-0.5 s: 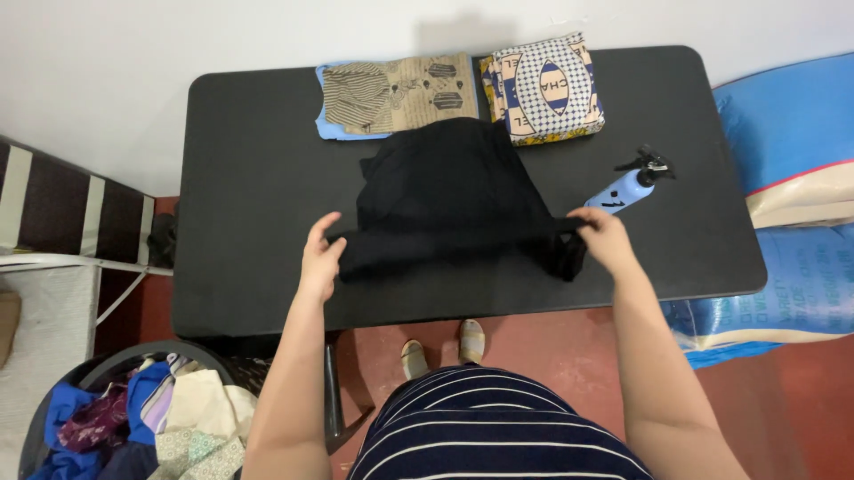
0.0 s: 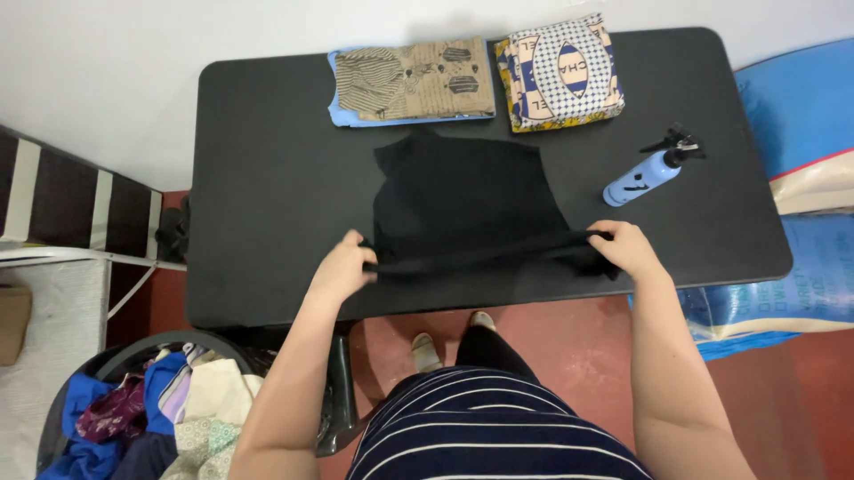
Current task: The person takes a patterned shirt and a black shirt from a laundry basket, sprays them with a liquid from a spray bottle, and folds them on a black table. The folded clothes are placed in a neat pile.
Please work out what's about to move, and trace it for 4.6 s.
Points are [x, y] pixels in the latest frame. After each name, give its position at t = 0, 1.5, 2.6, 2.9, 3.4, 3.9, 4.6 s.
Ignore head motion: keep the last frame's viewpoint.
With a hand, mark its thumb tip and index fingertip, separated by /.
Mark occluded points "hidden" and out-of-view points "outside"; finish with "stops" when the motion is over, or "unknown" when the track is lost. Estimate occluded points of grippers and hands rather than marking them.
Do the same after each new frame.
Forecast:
black shirt: [470, 213] [466, 206] [465, 200] [459, 199] [454, 208] [469, 219] [472, 222]
left hand: [373, 286]/[377, 265] [380, 193]/[377, 189] [367, 196]/[366, 183] [390, 153]/[384, 139] [386, 137]/[382, 131] [378, 215]/[375, 209] [397, 212]/[398, 203]
right hand: [590, 240]/[584, 231] [550, 213]/[551, 206] [563, 200]/[565, 189] [515, 178]/[512, 164] [520, 165]/[522, 158] [552, 223]/[538, 215] [541, 210]/[579, 226]

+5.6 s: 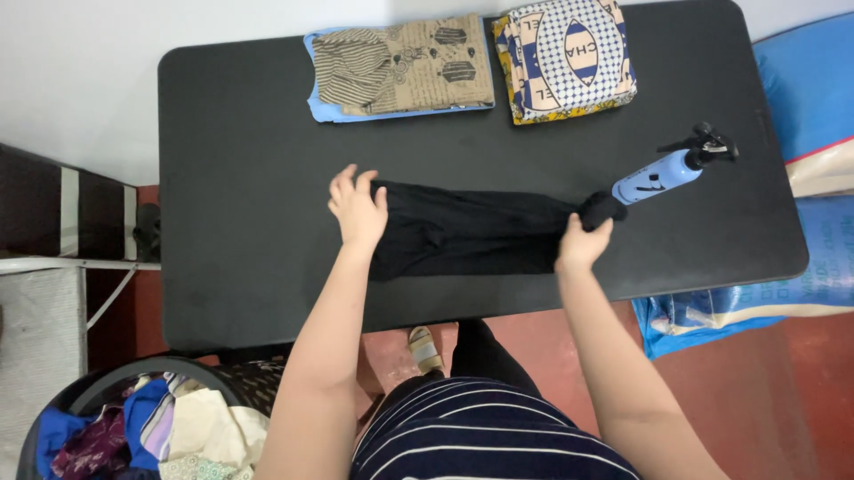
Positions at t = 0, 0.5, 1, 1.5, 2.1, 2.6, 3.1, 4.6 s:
black shirt: [474, 232] [430, 229] [431, 231] [424, 233] [428, 230] [447, 208] [446, 196] [374, 42]
left hand: [381, 190]/[373, 176] [390, 198]/[385, 204] [402, 210]/[390, 200] [465, 292]/[452, 220] [432, 279]/[428, 224] [382, 184]/[385, 174] [413, 191]/[375, 189] [372, 91]/[347, 37]
right hand: [568, 211]/[599, 210] [453, 253]/[449, 235] [479, 229]/[497, 223] [474, 224]/[494, 213] [499, 234]/[469, 226] [498, 164]/[496, 163] [495, 179]/[512, 184] [427, 97]/[438, 44]

